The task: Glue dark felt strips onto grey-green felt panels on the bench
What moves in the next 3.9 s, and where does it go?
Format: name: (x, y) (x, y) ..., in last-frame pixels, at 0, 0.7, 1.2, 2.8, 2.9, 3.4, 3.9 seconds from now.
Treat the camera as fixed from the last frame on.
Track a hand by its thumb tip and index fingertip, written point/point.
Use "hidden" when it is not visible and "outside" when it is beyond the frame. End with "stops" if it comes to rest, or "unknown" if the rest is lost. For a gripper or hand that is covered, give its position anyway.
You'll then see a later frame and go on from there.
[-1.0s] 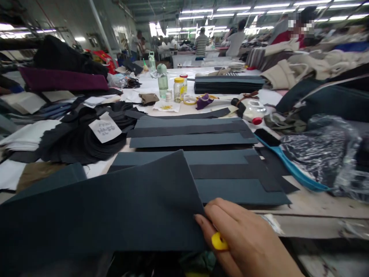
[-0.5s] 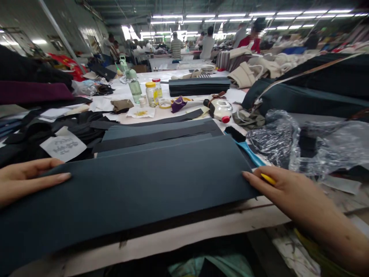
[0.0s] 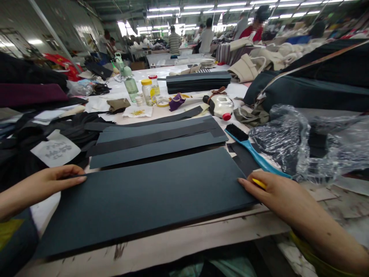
grey-green felt panel: (153, 199) (161, 204) stops
yellow-handled glue brush: (261, 184) (278, 179) (313, 141) hidden (290, 198) (339, 203) (302, 209)
short dark felt strip: (245, 162) (245, 162) (245, 162) (245, 162) (245, 162) (268, 172) (238, 177)
left hand: (89, 176)/(85, 177) (96, 173)/(93, 167) (213, 184)/(215, 171) (220, 190)/(219, 169) (221, 190)/(219, 169) (242, 166)/(237, 165) (228, 164)/(232, 154)
right hand: (241, 181)/(254, 191) (257, 174)/(260, 174) (336, 124)/(277, 137) unknown

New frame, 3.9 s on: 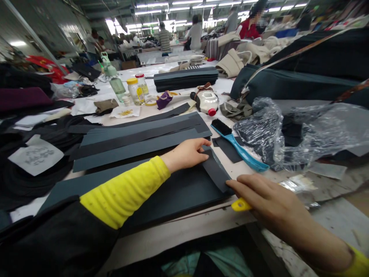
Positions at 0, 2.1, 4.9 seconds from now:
yellow-handled glue brush: (268, 195) (50, 188) (276, 96)
short dark felt strip: (216, 170) (109, 212) (109, 212)
long dark felt strip: (141, 120) (141, 120) (125, 134)
left hand: (208, 158)/(213, 148) (36, 263)/(46, 244) (163, 127)/(162, 129)
right hand: (250, 191)/(231, 184) (36, 182)/(51, 184) (240, 81)/(241, 102)

